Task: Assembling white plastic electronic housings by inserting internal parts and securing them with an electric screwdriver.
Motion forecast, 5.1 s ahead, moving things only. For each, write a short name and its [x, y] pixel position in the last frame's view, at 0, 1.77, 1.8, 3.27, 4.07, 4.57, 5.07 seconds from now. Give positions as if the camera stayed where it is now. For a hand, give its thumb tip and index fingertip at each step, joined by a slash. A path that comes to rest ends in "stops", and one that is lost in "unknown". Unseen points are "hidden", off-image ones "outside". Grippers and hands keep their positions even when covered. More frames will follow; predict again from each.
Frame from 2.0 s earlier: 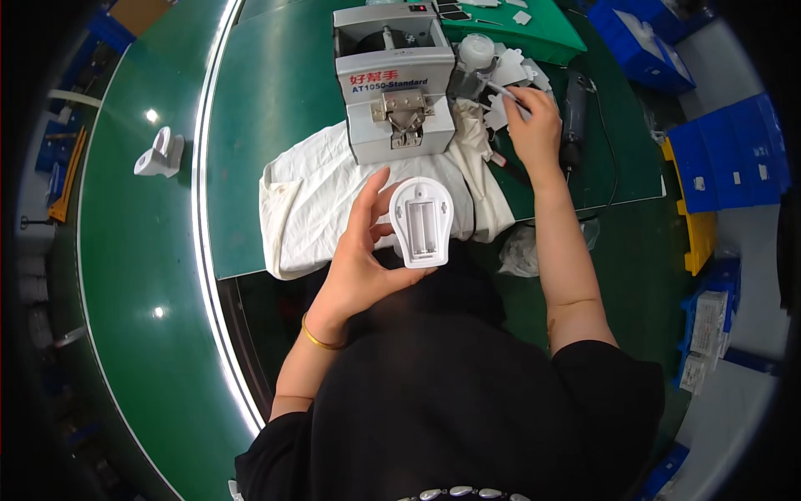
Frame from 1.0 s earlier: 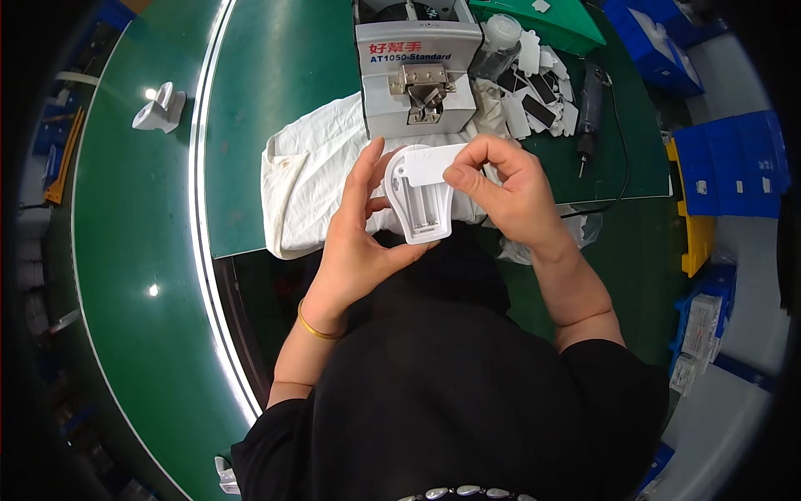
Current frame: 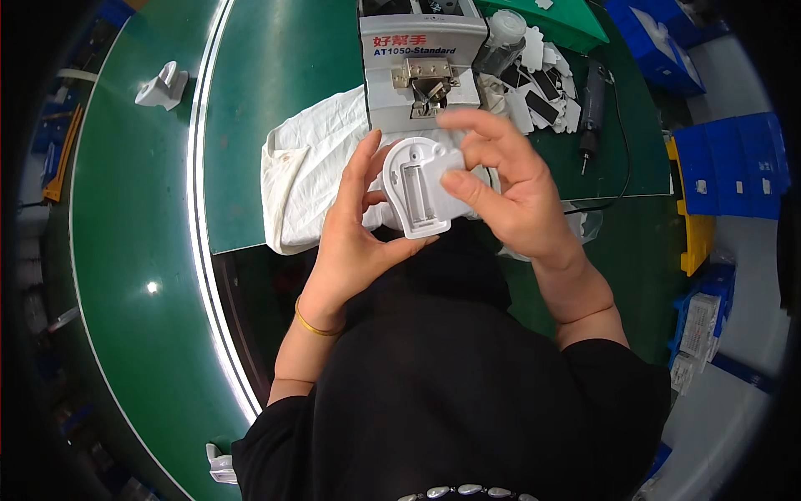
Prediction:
white plastic housing: [416, 188] [426, 206] [427, 205] [427, 205] [427, 206] [427, 206] [421, 193]
white battery cover: [446, 184] [428, 210] [429, 209] [434, 211] [436, 213] [436, 212] [423, 200]
dark gray electric screwdriver: [593, 108] [593, 107] [597, 106] [547, 28] [554, 105] [547, 107] [620, 84]
left hand: [428, 239]/[377, 132] [448, 247]/[400, 147] [446, 247]/[405, 151] [448, 247]/[451, 197] [450, 246]/[452, 197] [449, 249]/[451, 198] [416, 241]/[451, 227]
right hand: [450, 181]/[439, 146] [585, 97]/[588, 98] [589, 96]/[590, 95] [481, 38]/outside [426, 132]/[454, 77] [426, 137]/[445, 72] [599, 60]/[609, 65]

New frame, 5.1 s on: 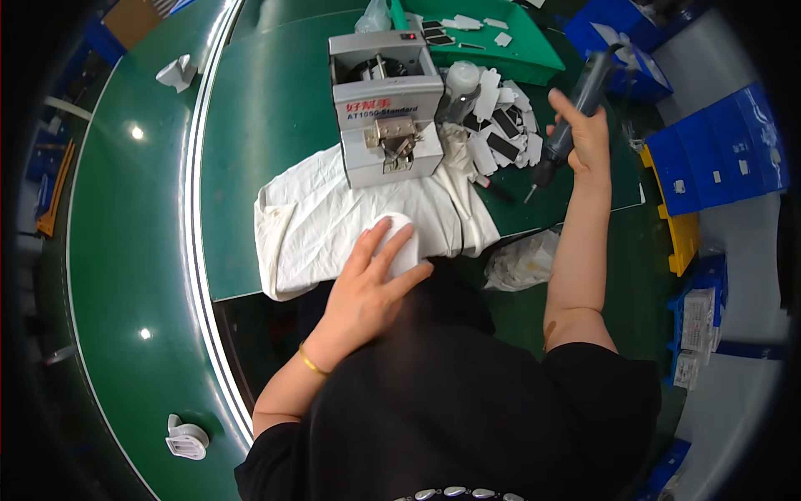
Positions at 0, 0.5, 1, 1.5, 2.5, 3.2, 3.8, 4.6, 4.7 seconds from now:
white plastic housing: [397, 243] [138, 228] [154, 147] stops
white plastic housing: [186, 438] [186, 438] [186, 438] [164, 380] [412, 245] [402, 243] [401, 243] [400, 250] [400, 251]
white battery cover: hidden hidden hidden hidden [503, 149] [411, 248] [406, 260] stops
dark gray electric screwdriver: [576, 113] [554, 143] stops
left hand: [397, 286]/[427, 271] [189, 227]/[168, 228] [170, 258]/[138, 268] [157, 376]/[144, 366] [439, 304]/[371, 195] [444, 294]/[357, 185] [402, 253]/[354, 184] [429, 291]/[361, 198] [427, 292]/[365, 203]
right hand: [553, 94]/[564, 96] [547, 124]/[549, 119] [560, 114]/[574, 101] [438, 142]/[438, 112] [514, 167]/[508, 146] [422, 239]/[414, 213] [411, 248]/[412, 179] [545, 128]/[568, 127] [552, 126]/[555, 127]

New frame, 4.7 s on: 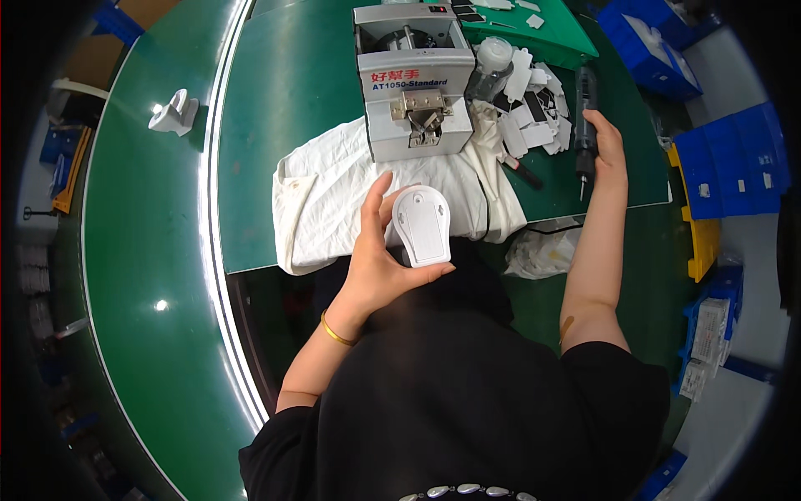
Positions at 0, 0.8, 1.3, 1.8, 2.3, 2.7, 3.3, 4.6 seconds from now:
white plastic housing: [422, 225] [421, 230] [421, 229] [421, 230] [422, 229] [422, 229] [397, 227] [166, 156]
dark gray electric screwdriver: [586, 123] [449, 29] [530, 112] [511, 139] [494, 126] [497, 121] [587, 124] [590, 123]
left hand: [448, 270]/[387, 173] [439, 269]/[437, 207] [442, 270]/[443, 215] [442, 269]/[442, 218] [445, 268]/[442, 216] [444, 266]/[443, 217] [365, 257]/[378, 232] [242, 473]/[243, 482]
right hand: [583, 110]/[586, 111] [392, 47]/outside [429, 123]/[461, 44] [400, 169]/[424, 154] [409, 156]/[428, 93] [415, 161]/[434, 88] [572, 106]/[579, 108] [426, 192]/[417, 164]

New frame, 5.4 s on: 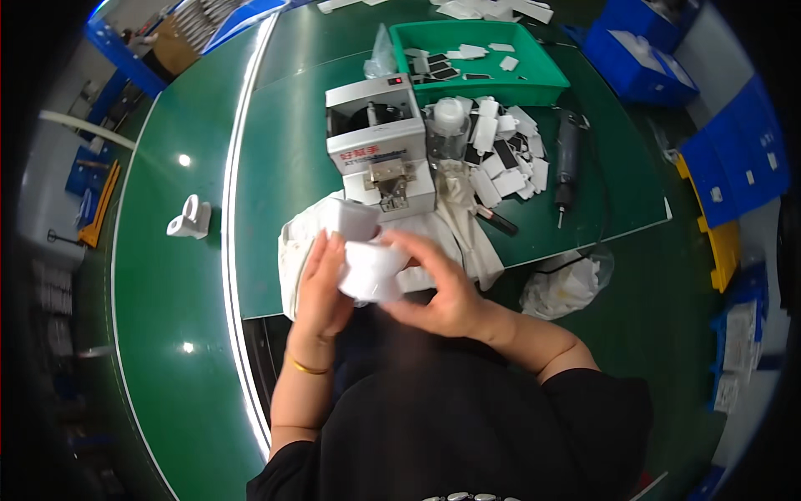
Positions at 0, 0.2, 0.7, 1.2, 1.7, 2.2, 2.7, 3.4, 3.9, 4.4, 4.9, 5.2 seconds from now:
white plastic housing: [365, 254] [430, 249] [397, 270] [381, 268] [377, 270] [376, 268] [389, 279] [399, 282] stops
white battery cover: hidden hidden [489, 178] [401, 271] [396, 274] [399, 285] [407, 283] [416, 287] stops
dark gray electric screwdriver: [568, 158] [568, 158] [568, 158] [568, 158] [568, 158] [568, 158] [574, 158] [443, 105] [338, 122] [375, 193] [386, 205] [382, 204]
left hand: [340, 242]/[349, 219] [411, 289]/[370, 219] [428, 314]/[374, 221] [428, 305]/[366, 221] [427, 307]/[365, 223] [392, 279]/[352, 218] [423, 314]/[370, 232] [423, 316]/[419, 264] [424, 316]/[423, 270] stops
right hand: [389, 303]/[391, 232] [447, 243]/[445, 200] [485, 183]/[496, 155] [415, 267]/[403, 238] [411, 260]/[398, 233] [401, 275]/[404, 218] [555, 154]/[589, 137] [438, 121]/[458, 53] [336, 129]/[351, 69] [352, 225]/[371, 193] [356, 238]/[372, 215] [366, 233]/[376, 173]

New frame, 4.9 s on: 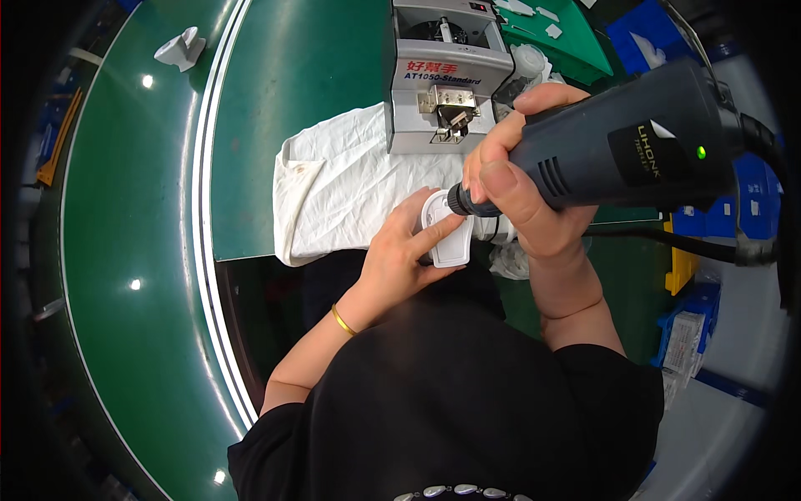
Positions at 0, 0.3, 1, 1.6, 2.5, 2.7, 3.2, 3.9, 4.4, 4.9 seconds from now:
white plastic housing: [447, 229] [446, 228] [446, 226] [422, 227] [165, 122] stops
white plastic housing: hidden hidden hidden hidden outside outside outside [301, 299] [419, 233] [409, 230]
dark gray electric screwdriver: [595, 150] [576, 145] [605, 116] [582, 130] [591, 137] stops
left hand: [449, 266]/[462, 218] [449, 264]/[462, 215] [445, 257]/[462, 215] [389, 257]/[420, 239] [177, 175]/[155, 183] [149, 340]/[135, 355] outside [299, 310]/[268, 269] [431, 309]/[395, 186] [442, 285]/[388, 176]
right hand: [473, 169]/[497, 145] [472, 164]/[508, 96] [556, 110]/[569, 68] [575, 118]/[576, 115] [513, 137]/[513, 116] [428, 212]/[417, 193] [371, 252]/[354, 240] [382, 270]/[361, 221] [421, 280]/[432, 230] [442, 269]/[449, 228]

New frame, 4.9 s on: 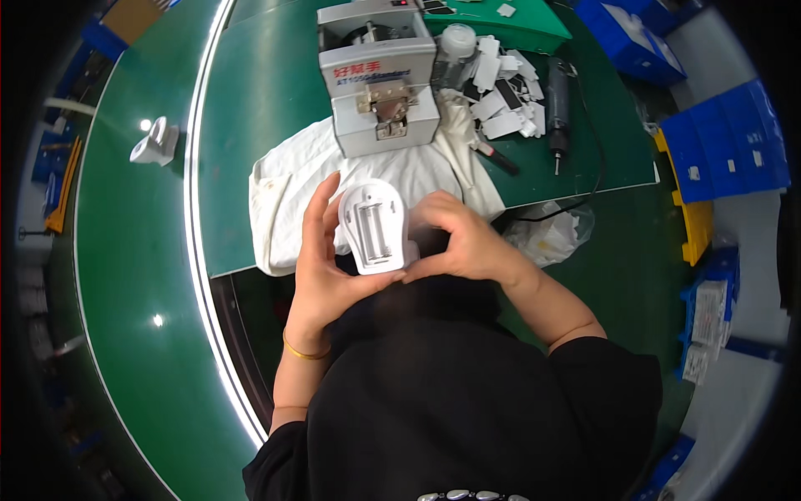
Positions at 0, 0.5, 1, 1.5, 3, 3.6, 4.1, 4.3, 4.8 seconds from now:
white plastic housing: [374, 227] [396, 224] [398, 224] [401, 227] [401, 236] [407, 219] [410, 224] stops
white battery cover: [502, 125] [503, 126] [400, 215] [396, 227] [399, 245] [407, 216] [404, 222] stops
dark gray electric screwdriver: [558, 105] [558, 105] [558, 105] [558, 105] [558, 105] [563, 109] [566, 85] [516, 26] [400, 4]
left hand: [405, 274]/[338, 177] [414, 263]/[372, 178] [417, 262]/[370, 174] [416, 266]/[373, 181] [398, 241]/[366, 180] [414, 257]/[390, 184] [417, 260]/[419, 206] stops
right hand: [412, 261]/[413, 219] [508, 129]/[522, 116] [408, 209]/[401, 188] [407, 212]/[400, 171] [406, 230]/[404, 177] [551, 94]/[585, 90] [581, 71]/[553, 46] [520, 13]/outside [330, 15]/outside

